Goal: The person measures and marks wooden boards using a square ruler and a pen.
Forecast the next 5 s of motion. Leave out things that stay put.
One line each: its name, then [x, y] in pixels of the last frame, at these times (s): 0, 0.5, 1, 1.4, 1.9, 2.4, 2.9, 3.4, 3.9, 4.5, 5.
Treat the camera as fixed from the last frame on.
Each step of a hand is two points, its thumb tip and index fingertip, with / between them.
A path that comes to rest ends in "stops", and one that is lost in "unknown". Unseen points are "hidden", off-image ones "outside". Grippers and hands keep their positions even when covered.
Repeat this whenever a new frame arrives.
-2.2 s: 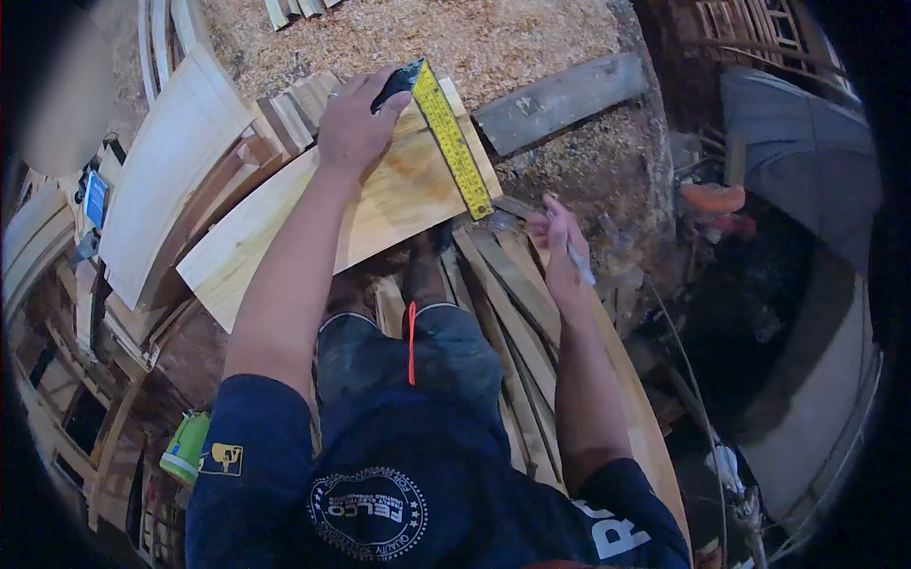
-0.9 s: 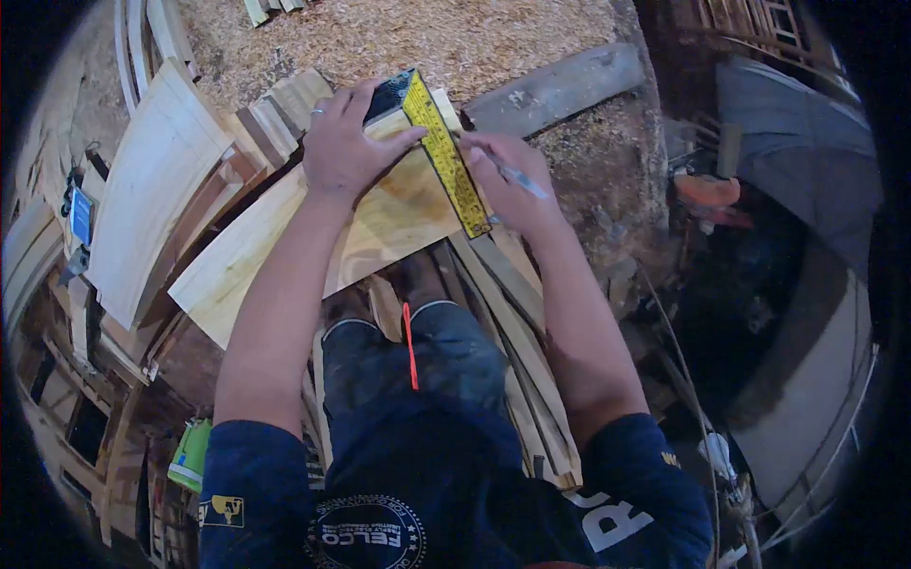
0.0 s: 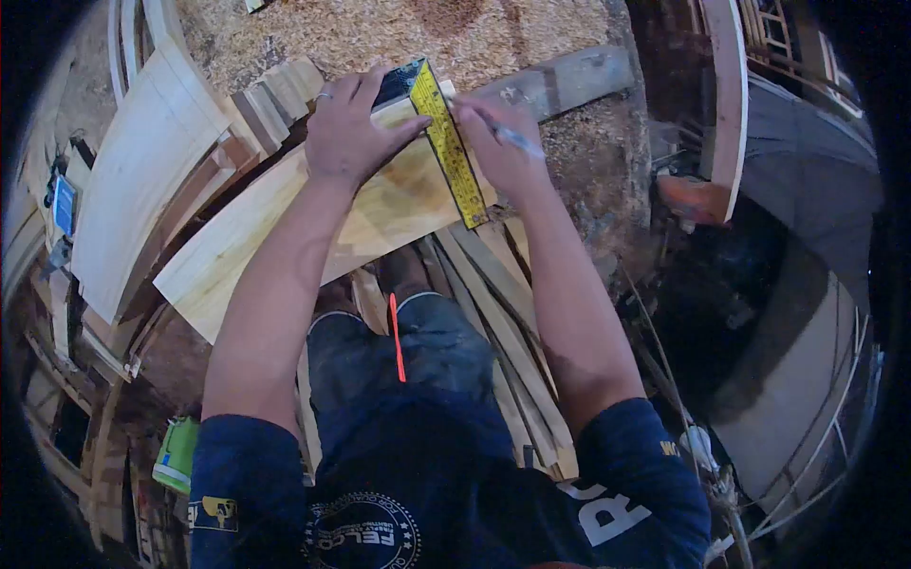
yellow try square with black handle: [443, 131] [448, 130] [170, 210] [204, 280] [207, 273] [207, 271] [207, 272] [185, 230] [184, 215] [196, 246] [211, 268]
pen: [510, 135] [551, 270] [305, 268] [182, 258] [190, 258] [194, 257] [194, 260] [170, 342] [173, 324] [203, 344] [127, 275]
left hand: [422, 122]/[386, 70] [413, 119]/[374, 68] [193, 234]/[218, 234] [173, 274]/[192, 267] [185, 274]/[159, 264] [188, 270]/[167, 263] [186, 269]/[168, 264] [195, 268]/[173, 259] [200, 246]/[176, 241] [194, 266]/[175, 255] [191, 268]/[167, 258]
right hand: [467, 115]/[460, 105] [512, 234]/[507, 217] [259, 257]/[267, 225] [166, 261]/[167, 248] [169, 247]/[166, 237] [171, 248]/[168, 234] [168, 250]/[166, 233] [187, 367]/[188, 351] [188, 343]/[189, 329] [206, 353]/[207, 344] [141, 289]/[141, 282]

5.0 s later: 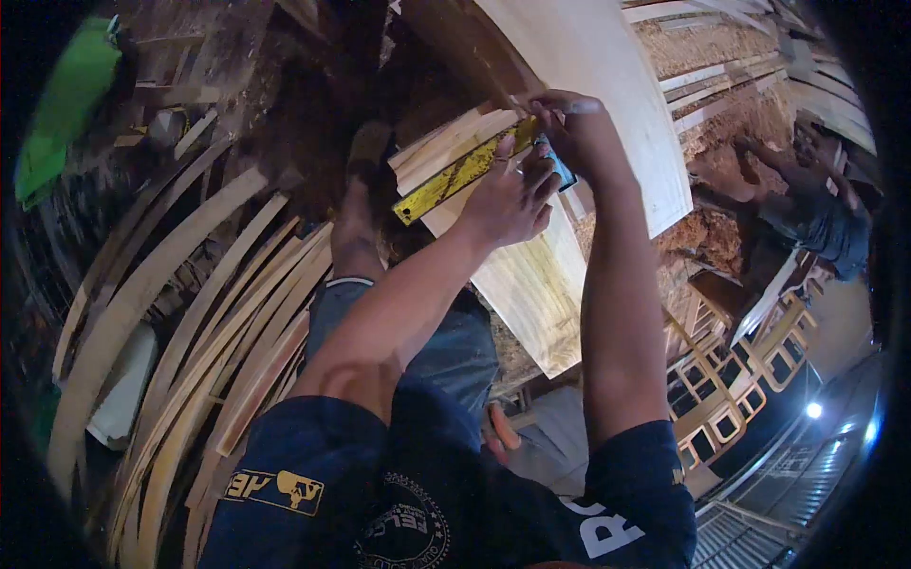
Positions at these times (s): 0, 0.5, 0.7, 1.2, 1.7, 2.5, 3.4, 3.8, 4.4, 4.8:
yellow try square with black handle: [474, 164] [479, 159] [473, 172] [507, 155] [631, 100] stops
pen: [569, 108] [559, 153] [552, 154] [629, 167] [699, 243] [574, 361] [553, 410] [201, 135] [367, 221] [328, 192]
yellowish wooden board with dark grain: [524, 263] [524, 263] [524, 263] [524, 263] [535, 246] [537, 279] [464, 204] [218, 55] [215, 17] outside
left hand: [546, 209]/[557, 171] [544, 226]/[554, 207] [542, 226]/[550, 214] [538, 230]/[552, 211] [547, 224]/[560, 208] [489, 168]/[467, 133] [418, 166]/[412, 156] [228, 51]/[241, 67] [202, 12]/[214, 12] outside
right hand: [539, 115]/[533, 104] [544, 136]/[539, 108] [546, 127]/[538, 109] [591, 131]/[596, 128] [708, 210]/[702, 208] [581, 352]/[569, 352] [544, 331]/[559, 318] [215, 103]/[221, 75] [347, 214]/[372, 208] [321, 165]/[343, 161]

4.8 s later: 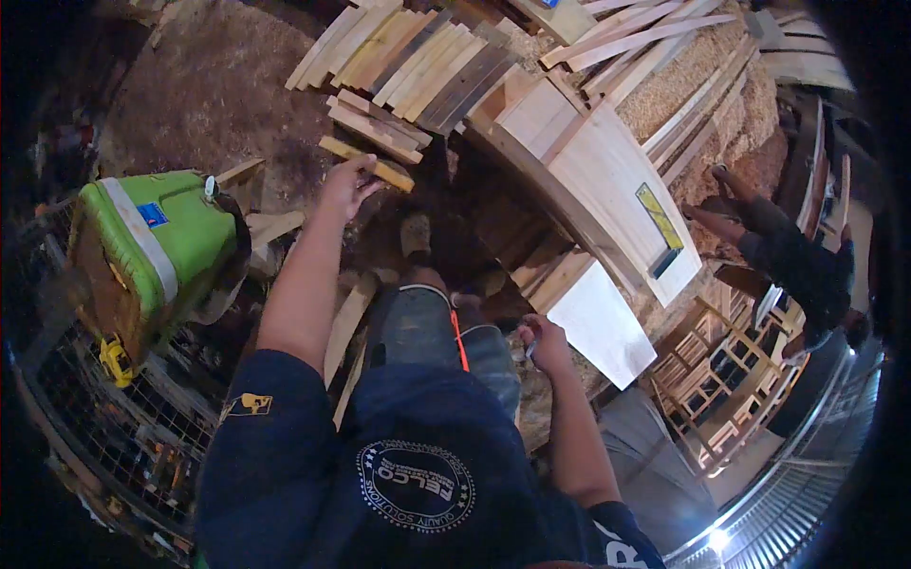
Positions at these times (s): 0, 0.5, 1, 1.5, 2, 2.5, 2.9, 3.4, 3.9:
yellow try square with black handle: [660, 222] [660, 222] [660, 222] [660, 222] [660, 222] [675, 223] [689, 269] [662, 372] [646, 374]
pen: [528, 343] [542, 358] [546, 382] [569, 405] [567, 403] [545, 397] [550, 396] [562, 415] [551, 420]
yellowish wooden board with dark grain: [367, 164] [391, 153] stops
pale wooden board with curved edge: [631, 199] [631, 199] [631, 199] [631, 199] [631, 199] [626, 223] [650, 258] [638, 348] [627, 355]
left hand: [368, 157]/[366, 154] [416, 208]/[412, 209] [481, 273]/[474, 258] [584, 297]/[581, 281] [652, 254]/[676, 227] [667, 229]/[668, 199] [681, 273]/[690, 253] [657, 378]/[667, 366] [641, 383]/[652, 371]
right hand: [522, 329]/[528, 321] [540, 344]/[540, 344] [546, 371]/[547, 367] [571, 400]/[571, 395] [573, 395]/[567, 392] [551, 389]/[546, 388] [555, 389]/[551, 388] [567, 411]/[565, 409] [553, 420]/[552, 416]

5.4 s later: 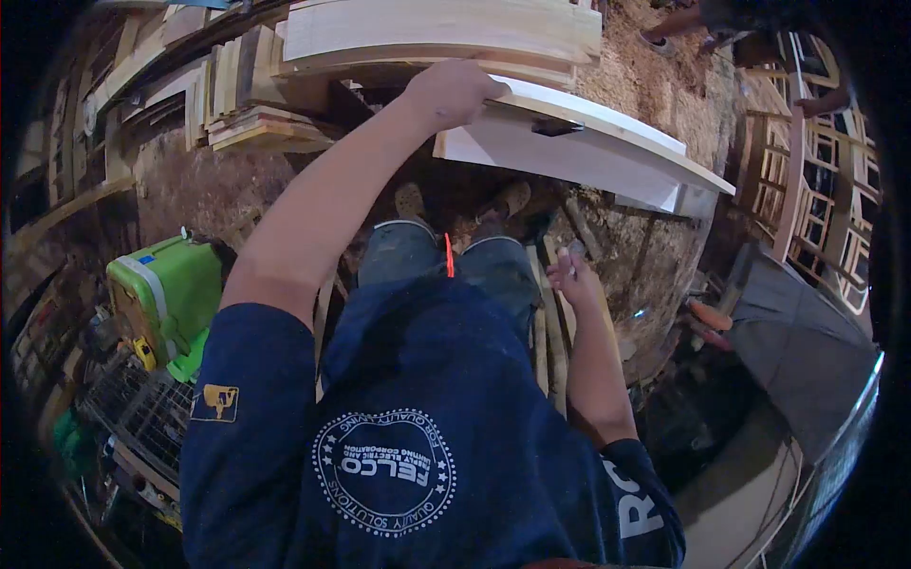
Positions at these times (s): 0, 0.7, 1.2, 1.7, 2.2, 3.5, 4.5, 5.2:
yellow try square with black handle: [541, 119] [533, 118] [533, 117] [536, 116] [536, 115] [548, 131] [628, 152] [624, 151]
pen: [575, 263] [487, 153] [492, 146] [492, 145] [492, 144] [594, 258] [689, 208] [686, 207]
pale wooden board with curved edge: [584, 142] [560, 134] [556, 135] [558, 135] [558, 135] [590, 149] [620, 162] [617, 164]
left hand: [479, 100]/[501, 93] [465, 100]/[468, 93] [464, 101]/[470, 95] [465, 98]/[470, 94] [465, 97]/[470, 94] [491, 118]/[514, 99] [605, 144]/[623, 123] [601, 143]/[618, 122]
right hand: [561, 251]/[557, 258] [461, 131]/[460, 126] [461, 130]/[463, 128] [461, 130]/[466, 129] [460, 127]/[465, 126] [580, 232]/[582, 228] [685, 191]/[686, 187] [681, 191]/[682, 187]

